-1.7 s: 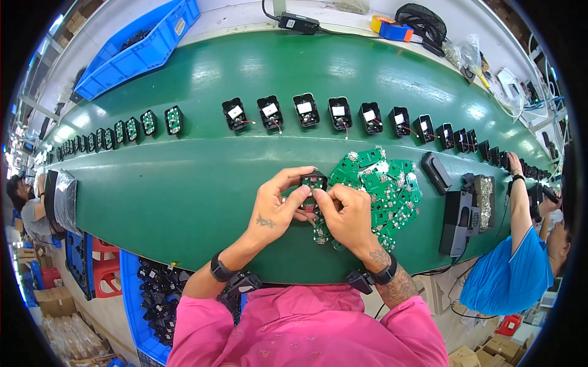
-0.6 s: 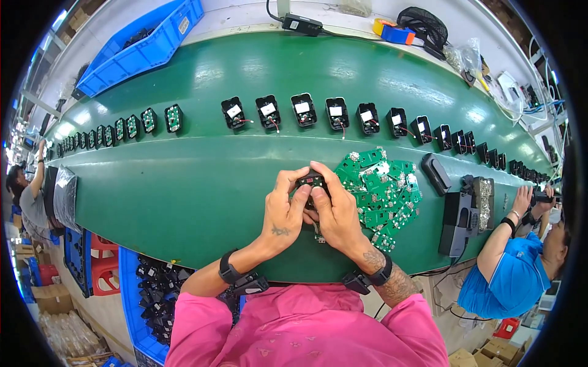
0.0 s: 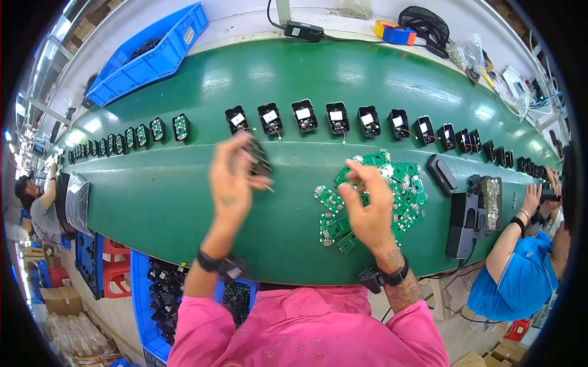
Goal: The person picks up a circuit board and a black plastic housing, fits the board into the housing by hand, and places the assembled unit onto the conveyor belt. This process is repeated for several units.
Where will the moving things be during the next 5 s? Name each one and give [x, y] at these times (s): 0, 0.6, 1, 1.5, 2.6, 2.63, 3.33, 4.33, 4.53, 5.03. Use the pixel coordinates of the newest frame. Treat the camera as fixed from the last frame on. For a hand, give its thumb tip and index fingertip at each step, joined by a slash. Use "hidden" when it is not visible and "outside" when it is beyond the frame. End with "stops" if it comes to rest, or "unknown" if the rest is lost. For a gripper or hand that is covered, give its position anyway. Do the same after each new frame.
black plastic housing: [255, 156] [208, 130] stops
green circuit board: [255, 156] [207, 129] stops
black plastic housing: [237, 120] [237, 120] [227, 135] [294, 199] [278, 191] [276, 191] [315, 183] [338, 201] [329, 186] [335, 188]
green circuit board: hidden hidden [312, 205] [303, 224] [310, 203] [308, 203] [332, 196] [333, 203] [335, 196] [338, 205]
left hand: [243, 153]/[245, 140] [210, 134]/[213, 101] [231, 148]/[230, 117] [277, 221]/[293, 184] [259, 200]/[260, 187] [257, 199]/[258, 187] [317, 201]/[320, 197] [339, 210]/[341, 181] [330, 206]/[329, 175] [330, 210]/[337, 181]
right hand: [342, 187]/[345, 167] [315, 204]/[310, 192] [313, 215]/[308, 188] [304, 238]/[299, 222] [309, 219]/[308, 202] [308, 219]/[306, 200] [340, 204]/[339, 186] [341, 207]/[338, 200] [343, 204]/[346, 203] [343, 215]/[347, 215]

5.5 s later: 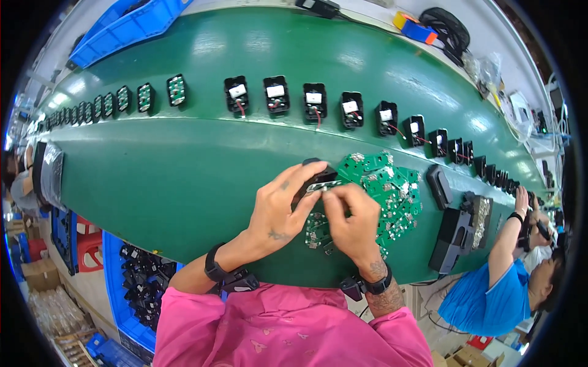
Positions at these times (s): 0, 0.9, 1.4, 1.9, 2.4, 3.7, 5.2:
black plastic housing: [315, 179] [324, 177] [328, 186] [331, 192] [312, 166] [209, 93] [209, 93]
green circuit board: [322, 185] [323, 202] [327, 191] [330, 191] [312, 167] [209, 92] [209, 92]
black plastic housing: [236, 94] [236, 94] [236, 94] [236, 94] [236, 94] [289, 179] [346, 191]
green circuit board: hidden hidden hidden hidden hidden [364, 179] [343, 195]
left hand: [314, 191]/[324, 162] [312, 190]/[332, 166] [324, 190]/[333, 165] [326, 185]/[331, 168] [303, 164]/[309, 143] [309, 183]/[295, 176] [341, 201]/[347, 165]
right hand: [328, 197]/[332, 195] [325, 202]/[330, 208] [332, 193]/[343, 204] [336, 188]/[339, 160] [335, 187]/[340, 161] [366, 192]/[370, 174] [353, 198]/[355, 188]

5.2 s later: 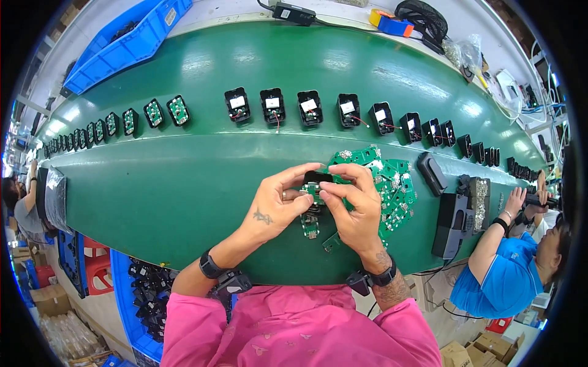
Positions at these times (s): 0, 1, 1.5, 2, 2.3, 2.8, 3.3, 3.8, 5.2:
black plastic housing: [316, 188] [316, 177] [318, 178] [322, 183] [324, 184] [326, 185] [332, 186] [331, 179] [335, 180]
green circuit board: [313, 193] [321, 183] [322, 188] [324, 193] [326, 195] [327, 196] [341, 190] [331, 203] [335, 182]
left hand: [311, 199]/[315, 163] [310, 194]/[311, 155] [306, 196]/[310, 157] [308, 200]/[318, 164] [312, 202]/[322, 163] [313, 202]/[323, 168] [327, 206]/[332, 166] [319, 195]/[328, 165] [321, 177]/[321, 163]
right hand: [325, 194]/[324, 184] [332, 195]/[332, 190] [328, 199]/[333, 198] [329, 204]/[333, 203] [332, 204]/[336, 203] [331, 202]/[334, 201] [346, 191]/[347, 192] [338, 200]/[344, 207] [336, 190]/[340, 166]

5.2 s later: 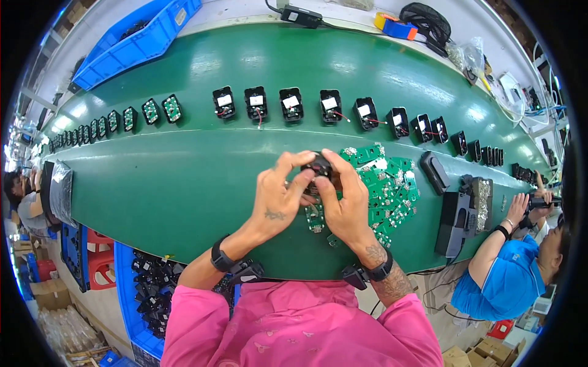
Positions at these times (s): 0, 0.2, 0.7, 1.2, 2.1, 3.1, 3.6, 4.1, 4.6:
black plastic housing: [317, 172] [205, 119] [197, 103] stops
green circuit board: [317, 173] [204, 118] [197, 102] stops
black plastic housing: [224, 102] [224, 102] [224, 102] [298, 162] [318, 176] [330, 180] [328, 182] [328, 176] [335, 183]
green circuit board: [315, 217] [315, 217] [324, 214] [331, 195] [326, 196] [335, 193] [334, 197] [333, 188] [336, 195]
left hand: [305, 169]/[306, 155] [198, 112]/[201, 105] [219, 119]/[215, 80] [297, 190]/[300, 150] [314, 201]/[329, 186] [325, 210]/[327, 164] [329, 205]/[325, 166] [325, 201]/[322, 159] [329, 205]/[332, 169]
right hand: [321, 184]/[325, 159] [324, 208]/[325, 185] [322, 218]/[328, 203] [337, 198]/[334, 185] [334, 201]/[332, 187] [340, 195]/[340, 184] [339, 198]/[338, 186] [337, 197]/[343, 181] [339, 196]/[342, 193]

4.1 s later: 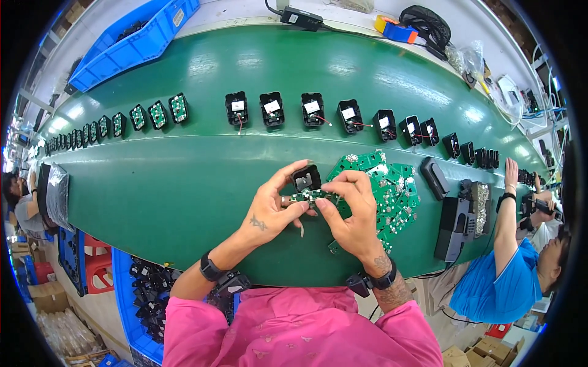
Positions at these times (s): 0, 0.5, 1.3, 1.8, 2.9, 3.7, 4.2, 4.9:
black plastic housing: [307, 182] [315, 189] [307, 192] [315, 195] [314, 193] [318, 194] [330, 190] [329, 192]
green circuit board: [311, 195] [314, 203] [316, 202] [316, 198] [319, 203] [317, 203] [343, 194] [344, 196]
left hand: [308, 207]/[304, 163] [312, 211]/[316, 173] [314, 207]/[316, 174] [315, 210]/[319, 175] [308, 211]/[328, 176] [315, 208]/[319, 169] [330, 207]/[335, 172] [337, 204]/[344, 174]
right hand: [320, 202]/[326, 186] [322, 202]/[326, 198] [326, 200]/[332, 185] [330, 198]/[333, 185] [326, 210]/[329, 206] [336, 198]/[340, 192] [350, 199]/[351, 190] [356, 191]/[358, 204]

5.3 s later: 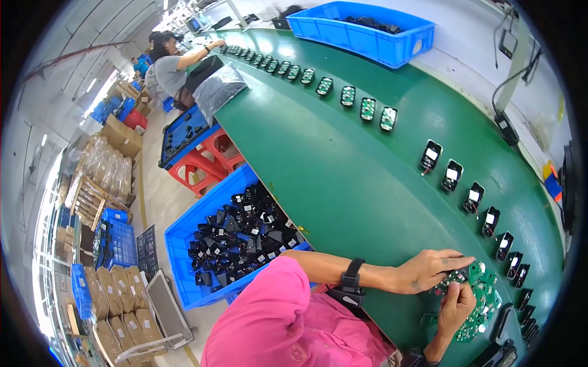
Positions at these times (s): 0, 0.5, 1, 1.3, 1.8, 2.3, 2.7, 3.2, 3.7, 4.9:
black plastic housing: [449, 275] [452, 271] [450, 269] [450, 266] [453, 269] [408, 134] [420, 137] stops
green circuit board: [450, 282] [453, 272] [451, 270] [452, 266] [454, 270] [401, 131] [415, 136] [438, 146] stops
black plastic housing: [431, 155] [431, 155] [431, 155] [431, 155] [431, 155] [431, 155] [431, 155] [424, 163] [449, 268] [454, 280]
green circuit board: hidden hidden hidden hidden hidden hidden hidden [487, 284] [474, 278] [454, 277]
left hand: [445, 274]/[470, 257] [440, 272]/[453, 258] [442, 265]/[449, 253] [441, 264]/[448, 254] [441, 269]/[454, 259] [397, 126]/[402, 116] [394, 150]/[429, 135] [424, 177]/[434, 155] [458, 262]/[456, 270] [451, 287]/[462, 261]
right hand: [455, 281]/[449, 295] [446, 273]/[448, 279] [448, 270]/[457, 255] [447, 269]/[456, 254] [446, 272]/[460, 253] [473, 276]/[486, 267] [458, 283]/[467, 277] [487, 283]/[492, 281] [474, 287]/[480, 282] [457, 293]/[459, 286]

